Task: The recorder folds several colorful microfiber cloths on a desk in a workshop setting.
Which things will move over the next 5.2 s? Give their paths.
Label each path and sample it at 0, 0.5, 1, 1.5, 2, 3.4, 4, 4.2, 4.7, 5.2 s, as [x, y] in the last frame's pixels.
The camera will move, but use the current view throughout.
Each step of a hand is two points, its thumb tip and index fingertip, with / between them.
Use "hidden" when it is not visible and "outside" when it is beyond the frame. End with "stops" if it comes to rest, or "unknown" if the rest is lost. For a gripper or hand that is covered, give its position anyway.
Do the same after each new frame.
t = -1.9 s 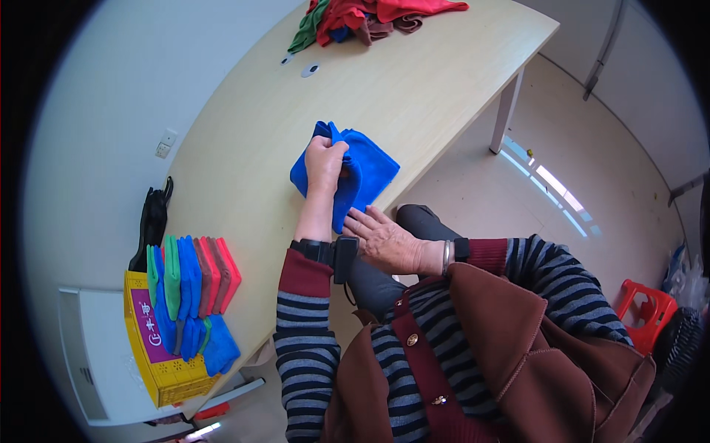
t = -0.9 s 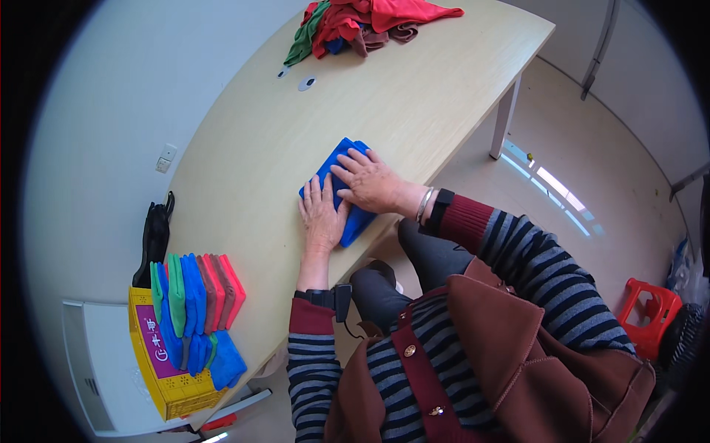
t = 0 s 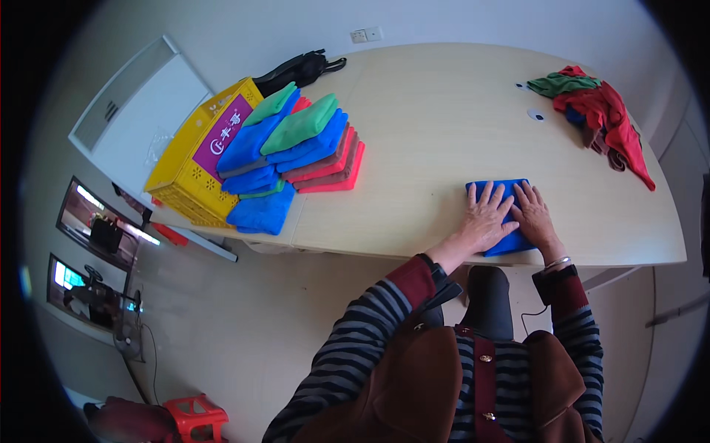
blue microfiber cloth: [500, 216] [484, 227] [412, 261] [234, 142] [245, 139] [239, 138] stops
red microfiber cloth: [586, 107] [586, 107] [586, 107] [586, 107] [586, 107] [594, 104] [557, 134] [525, 156] [525, 191] [469, 184]
red microfiber cloth: [621, 131] [621, 131] [621, 131] [621, 131] [621, 131] [635, 145] [587, 169] [555, 187] [599, 183] [616, 198]
left hand: [514, 225]/[508, 194] [470, 237]/[455, 215] [397, 260]/[404, 257] [208, 138]/[217, 134] [226, 145]/[234, 146] [431, 235]/[427, 234] [427, 238]/[428, 235] [435, 232]/[432, 223] [459, 216]/[462, 209] [368, 196]/[372, 199]
right hand: [512, 207]/[517, 186] [497, 218]/[501, 195] [424, 251]/[421, 223] [479, 242]/[478, 227] [476, 242]/[475, 227] [604, 118]/[617, 114] [543, 185]/[543, 174] [518, 225]/[514, 211] [623, 160]/[619, 147] [580, 188]/[577, 178]

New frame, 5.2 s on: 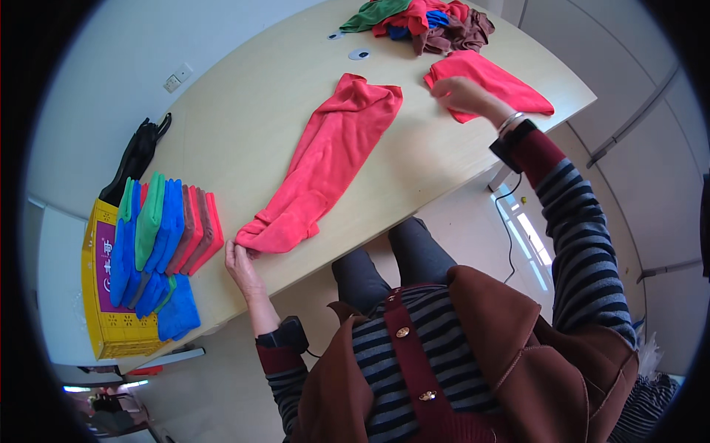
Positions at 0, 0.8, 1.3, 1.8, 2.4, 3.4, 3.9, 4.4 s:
red microfiber cloth: [327, 161] [336, 150] [347, 174] [361, 162] [299, 102] [352, 187] [377, 179] [377, 175]
left hand: [240, 240]/[245, 240] [242, 231]/[243, 229] [246, 267]/[249, 273] [285, 192]/[285, 189] [129, 157]/[129, 151] [251, 287]/[245, 295] [235, 284]/[233, 284] [238, 291]/[238, 293]
right hand: [441, 97]/[434, 89] [441, 72]/[441, 75] [484, 84]/[481, 88] [494, 75]/[489, 79] [494, 15]/[482, 15] [503, 147]/[497, 150] [499, 156]/[494, 160] [495, 142]/[490, 147]

